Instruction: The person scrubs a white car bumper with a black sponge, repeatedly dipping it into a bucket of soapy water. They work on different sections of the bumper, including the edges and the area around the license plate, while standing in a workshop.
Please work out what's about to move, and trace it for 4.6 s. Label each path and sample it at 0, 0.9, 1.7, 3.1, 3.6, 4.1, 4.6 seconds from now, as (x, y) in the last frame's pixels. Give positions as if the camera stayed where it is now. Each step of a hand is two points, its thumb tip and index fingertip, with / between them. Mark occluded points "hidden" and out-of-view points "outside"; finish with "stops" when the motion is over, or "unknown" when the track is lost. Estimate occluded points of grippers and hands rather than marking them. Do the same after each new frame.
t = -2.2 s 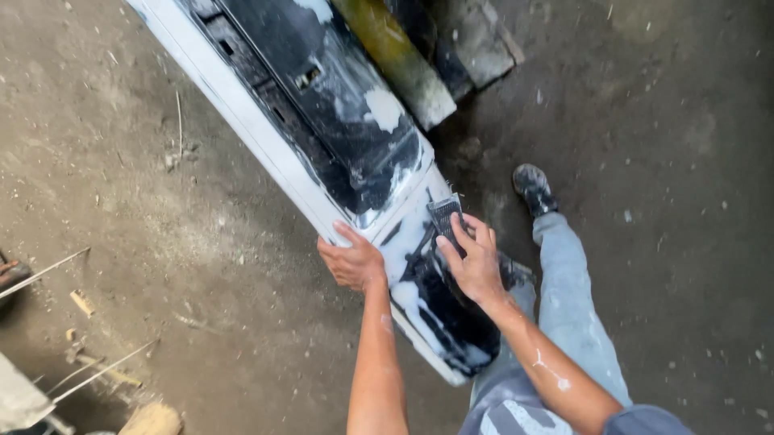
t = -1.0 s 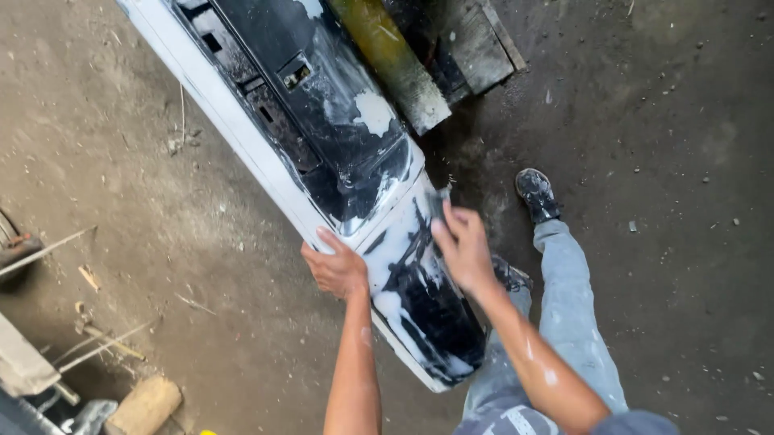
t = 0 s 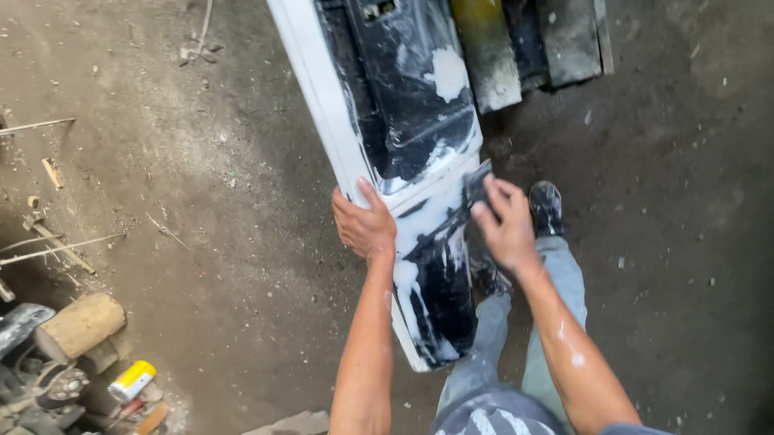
black sanding sponge: (479, 191) (471, 216) (475, 208) (469, 204) (463, 222) (488, 163) (480, 198)
right hand: (471, 214)/(482, 184) (464, 226)/(479, 194) (463, 239)/(479, 200) (453, 217)/(471, 194) (455, 208)/(472, 181) (479, 185)/(492, 164) (463, 212)/(479, 187)

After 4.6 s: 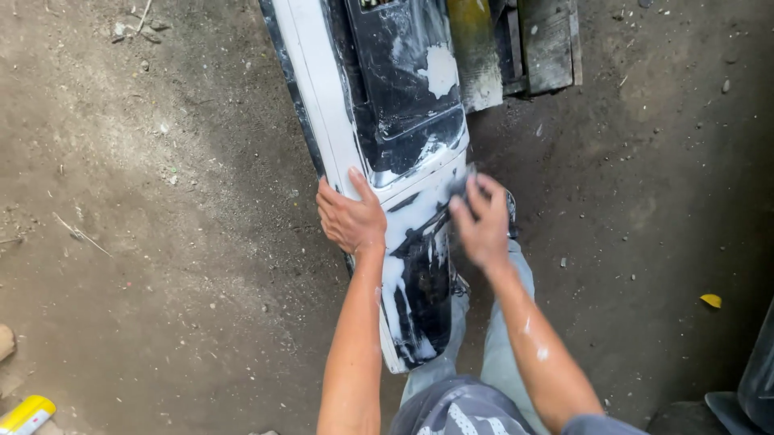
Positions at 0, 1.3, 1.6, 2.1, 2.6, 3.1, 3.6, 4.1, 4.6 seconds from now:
black sanding sponge: (466, 193) (469, 152) (475, 148) (467, 199) (472, 164) (475, 178) (477, 160) (463, 163) (460, 169)
right hand: (450, 207)/(464, 182) (451, 173)/(468, 153) (459, 172)/(475, 151) (459, 192)/(475, 170) (465, 181)/(473, 160) (466, 181)/(464, 162) (481, 152)/(477, 140) (466, 155)/(465, 153) (468, 143)/(456, 144)

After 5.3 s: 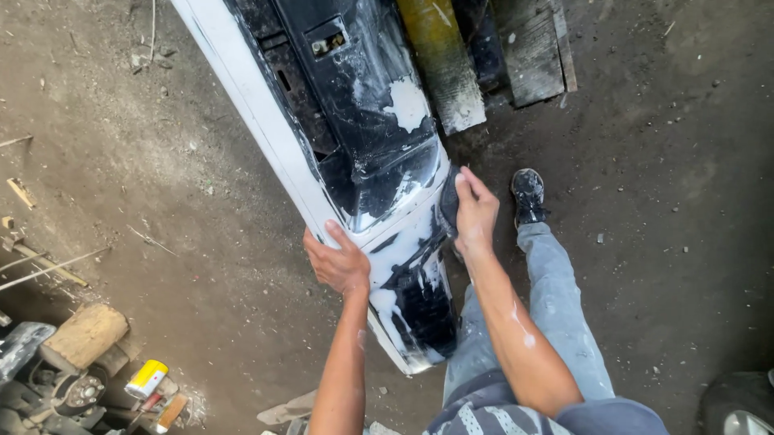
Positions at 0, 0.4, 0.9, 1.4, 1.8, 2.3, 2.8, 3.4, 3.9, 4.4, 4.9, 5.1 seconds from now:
black sanding sponge: (450, 199) (455, 200) (457, 188) (457, 205) (456, 191) (451, 205) (453, 178) (451, 218) (466, 216) (456, 224) (458, 215) (474, 209)
right hand: (460, 168)/(459, 161) (458, 170)/(453, 163) (458, 164)/(456, 160) (458, 170)/(453, 166) (457, 162)/(455, 160) (457, 169)/(455, 164) (459, 156)/(458, 155) (460, 182)/(458, 181) (451, 229)/(471, 194) (445, 247)/(458, 203) (433, 237)/(473, 202) (457, 226)/(483, 197)

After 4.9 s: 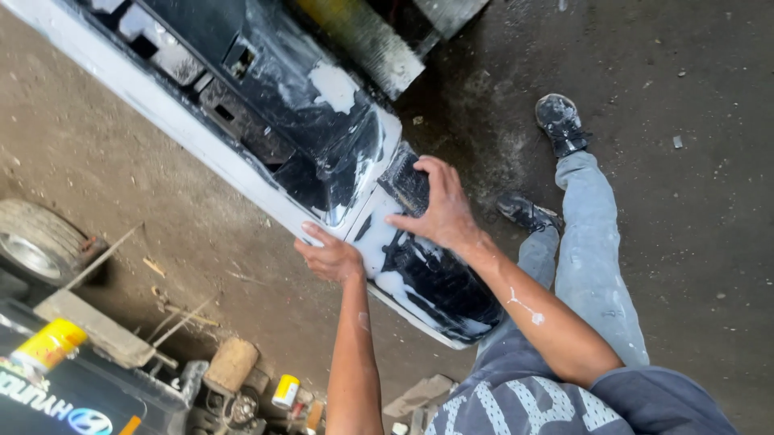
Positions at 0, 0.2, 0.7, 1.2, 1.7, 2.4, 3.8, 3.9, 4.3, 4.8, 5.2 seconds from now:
black sanding sponge: (409, 184) (430, 171) (420, 149) (433, 201) (420, 159) (415, 157) (460, 137) (460, 132) (460, 116) (482, 77) (460, 73)
left hand: (306, 223)/(304, 234) (304, 223)/(308, 235) (306, 222)/(308, 235) (306, 221)/(305, 235) (306, 219)/(306, 232) (304, 217)/(301, 227) (324, 214)/(312, 225) (327, 214)/(313, 226) (322, 211)/(307, 229) (453, 116)/(443, 78) (469, 106)/(468, 89)
right hand: (392, 214)/(418, 165) (417, 194)/(438, 155) (419, 176)/(426, 150) (428, 204)/(434, 175) (422, 180)/(430, 154) (412, 177)/(425, 150) (446, 112)/(444, 131) (440, 105)/(439, 123) (444, 90)/(458, 116) (449, 39)/(472, 35) (305, 180)/(312, 190)

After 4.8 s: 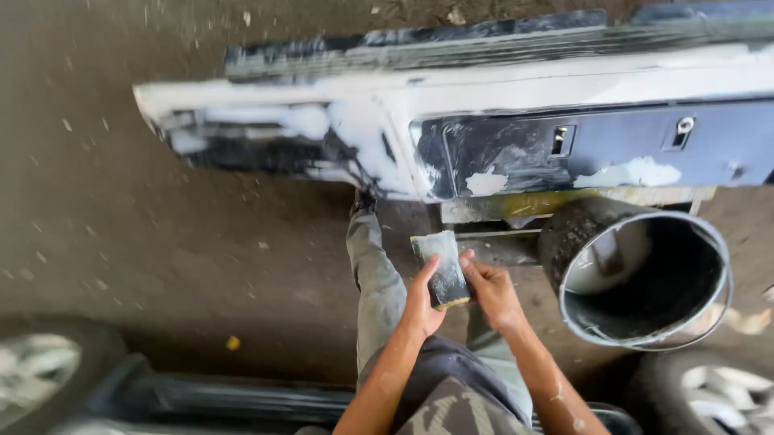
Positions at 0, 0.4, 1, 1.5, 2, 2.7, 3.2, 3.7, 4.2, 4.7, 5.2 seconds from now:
black sanding sponge: (440, 268) (434, 226) (436, 200) (414, 209) (369, 191) (299, 160) (265, 156) (325, 148) (372, 178) (311, 165) (335, 170)
left hand: (437, 253)/(454, 250) (415, 224)/(416, 213) (436, 191)/(456, 181) (414, 196)/(407, 199) (380, 193)/(361, 194) (310, 150)/(295, 167) (290, 139)/(271, 158) (336, 140)/(300, 152) (375, 162)/(346, 172) (312, 162)/(302, 167) (316, 170)/(320, 165)
right hand: (467, 262)/(457, 266) (481, 127)/(468, 119) (444, 30)/(455, 47) (435, 27)/(448, 47) (436, 22)/(450, 39) (434, 9)/(449, 38) (443, 17)/(459, 41) (445, 15)/(462, 38) (443, 12)/(460, 34) (448, 23)/(461, 34) (442, 19)/(453, 29)

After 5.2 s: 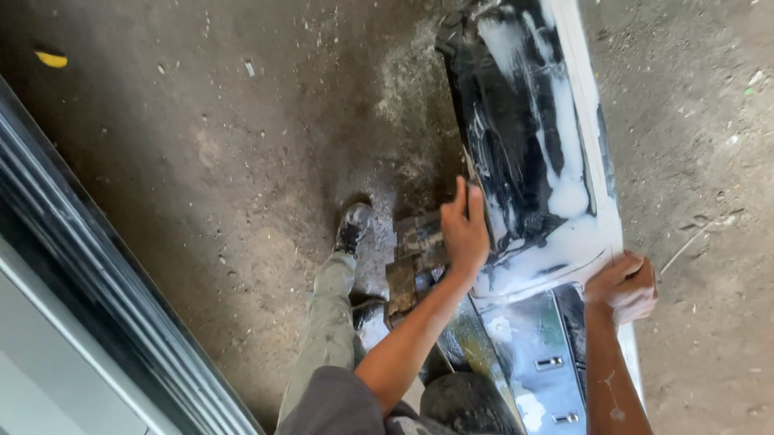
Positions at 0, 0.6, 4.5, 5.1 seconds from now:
black sanding sponge: (469, 197) (463, 172) hidden (451, 166)
left hand: (471, 182)/(457, 170) (462, 167)/(454, 162) unknown
right hand: (642, 256)/(621, 257) (639, 259)/(617, 261) (628, 238)/(608, 246) (617, 243)/(607, 248)

